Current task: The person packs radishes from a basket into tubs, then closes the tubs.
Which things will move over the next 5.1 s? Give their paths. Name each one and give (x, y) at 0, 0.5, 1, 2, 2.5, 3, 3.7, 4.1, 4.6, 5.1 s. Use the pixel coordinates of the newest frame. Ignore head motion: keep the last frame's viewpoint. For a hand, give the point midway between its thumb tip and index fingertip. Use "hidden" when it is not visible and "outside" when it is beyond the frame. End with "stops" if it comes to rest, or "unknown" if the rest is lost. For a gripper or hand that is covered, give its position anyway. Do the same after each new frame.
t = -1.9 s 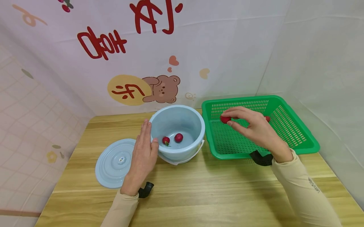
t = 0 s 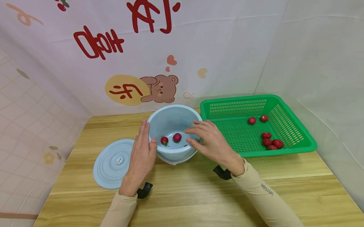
red radish: (175, 140) (164, 146) stops
right hand: (186, 139) (197, 140) (224, 137) (264, 132) (270, 134) (268, 130) (264, 131) (262, 133) (262, 136) (265, 134)

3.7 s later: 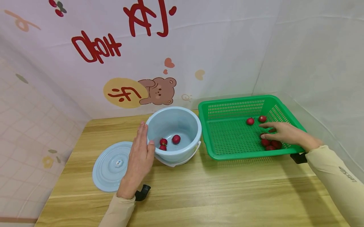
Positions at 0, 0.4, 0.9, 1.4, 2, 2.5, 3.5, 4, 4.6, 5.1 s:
red radish: (263, 134) (264, 134) (264, 133) (264, 133) (266, 129) (266, 129) (242, 127) (223, 130) (201, 132) (188, 134)
right hand: (262, 132) (260, 133) (260, 137) (263, 135) (268, 129) (267, 130) (246, 129) (226, 133) (201, 135) (187, 137)

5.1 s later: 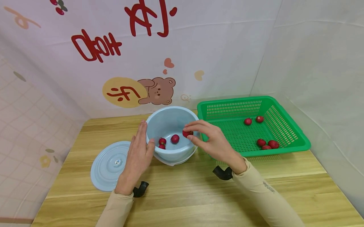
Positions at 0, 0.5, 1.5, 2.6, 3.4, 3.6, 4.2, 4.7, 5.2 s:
red radish: (188, 133) (183, 135) (186, 145) stops
right hand: (187, 136) (180, 139) (203, 142) (250, 135) (263, 133) (262, 134) (260, 136) (260, 140) (260, 143)

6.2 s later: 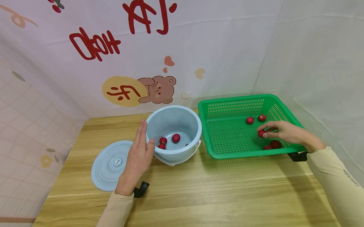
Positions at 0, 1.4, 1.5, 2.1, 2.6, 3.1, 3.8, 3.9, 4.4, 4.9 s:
red radish: (262, 134) (262, 128) (262, 128) (248, 129) (231, 133) (220, 133) (204, 132) (201, 132) (191, 131) (188, 131)
right hand: (262, 134) (265, 130) (265, 129) (251, 130) (234, 135) (222, 135) (205, 133) (203, 133) (190, 132) (185, 132)

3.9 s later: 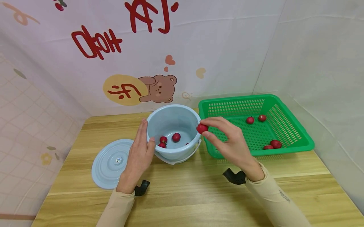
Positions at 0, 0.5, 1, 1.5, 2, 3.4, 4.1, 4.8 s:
red radish: (202, 129) (192, 128) (189, 128) (189, 137) stops
right hand: (203, 131) (190, 131) (186, 130) (187, 128) (201, 132) (261, 130) (270, 132) (266, 141)

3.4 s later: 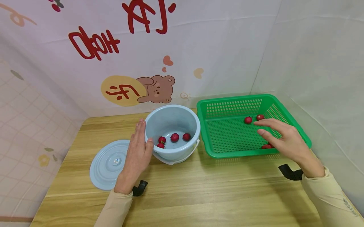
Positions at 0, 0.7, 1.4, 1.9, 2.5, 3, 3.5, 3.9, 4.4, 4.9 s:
red radish: (273, 144) (273, 144) hidden hidden (265, 140) (265, 145) (262, 143) (262, 143) (262, 140) (263, 135)
right hand: (259, 129) (267, 132) (264, 140) (263, 144) (263, 141) (261, 141) (262, 142) (261, 143) (262, 141) (264, 135)

